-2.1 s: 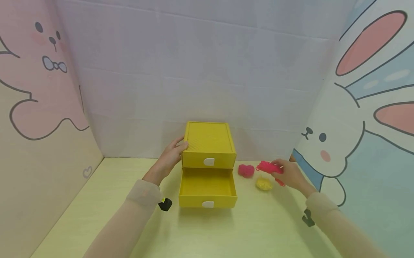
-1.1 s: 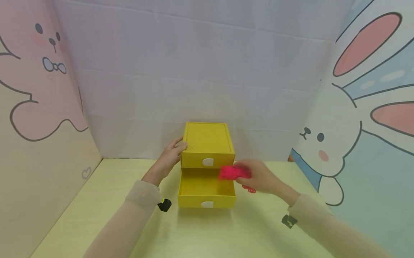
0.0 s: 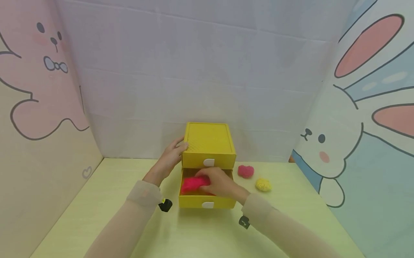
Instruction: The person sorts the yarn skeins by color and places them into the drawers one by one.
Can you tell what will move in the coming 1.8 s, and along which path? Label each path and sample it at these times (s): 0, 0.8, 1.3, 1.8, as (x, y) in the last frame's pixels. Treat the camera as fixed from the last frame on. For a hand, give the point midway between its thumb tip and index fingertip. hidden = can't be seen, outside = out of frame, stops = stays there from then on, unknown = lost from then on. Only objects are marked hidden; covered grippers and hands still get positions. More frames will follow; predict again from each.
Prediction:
right hand: (195, 183) (195, 186) (216, 180) (239, 175)

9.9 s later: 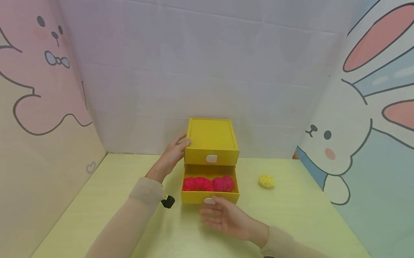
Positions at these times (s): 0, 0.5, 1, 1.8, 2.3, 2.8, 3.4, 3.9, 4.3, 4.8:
long red yarn skein: (197, 184) (198, 181) (199, 174) hidden hidden hidden hidden hidden hidden hidden
small pink yarn skein: (223, 184) (223, 181) (223, 174) hidden hidden hidden hidden hidden hidden hidden
yellow middle drawer with white handle: (210, 190) (210, 187) (210, 182) (210, 174) stops
right hand: (206, 200) (205, 197) (207, 188) (206, 177) (206, 174) (206, 173) (211, 179) (216, 188) (212, 189) (206, 187)

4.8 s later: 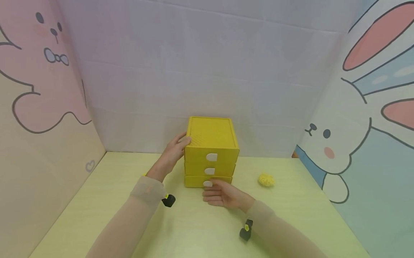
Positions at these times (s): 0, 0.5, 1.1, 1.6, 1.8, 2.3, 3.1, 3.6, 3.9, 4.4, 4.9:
yellow bottom drawer with white handle: (208, 181) (208, 182) (209, 184) (209, 188) (209, 190) (209, 195) (209, 198) stops
right hand: (206, 186) (206, 187) (206, 190) (206, 198) (206, 202) (206, 211) (207, 219) (207, 222) (214, 230) (242, 219) (259, 191)

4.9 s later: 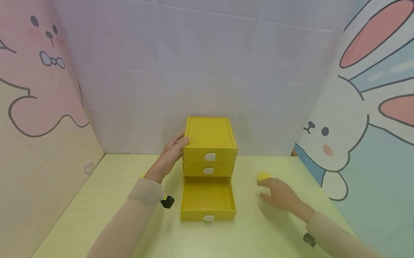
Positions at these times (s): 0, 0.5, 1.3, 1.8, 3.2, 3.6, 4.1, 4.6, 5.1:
small round yellow yarn skein: (264, 178) (264, 178) (260, 180) (248, 182) (197, 195) stops
right hand: (258, 190) (262, 177) (259, 180) (245, 182) (194, 196) (190, 196) (198, 191) (217, 174) (234, 142)

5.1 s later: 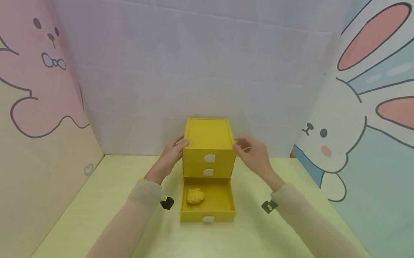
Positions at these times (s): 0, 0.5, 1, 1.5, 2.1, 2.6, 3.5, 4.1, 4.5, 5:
long yellow yarn skein: hidden hidden hidden hidden hidden (151, 179) (154, 177) (163, 178) (177, 179) (200, 185)
right hand: (233, 143) (234, 133) (231, 135) stops

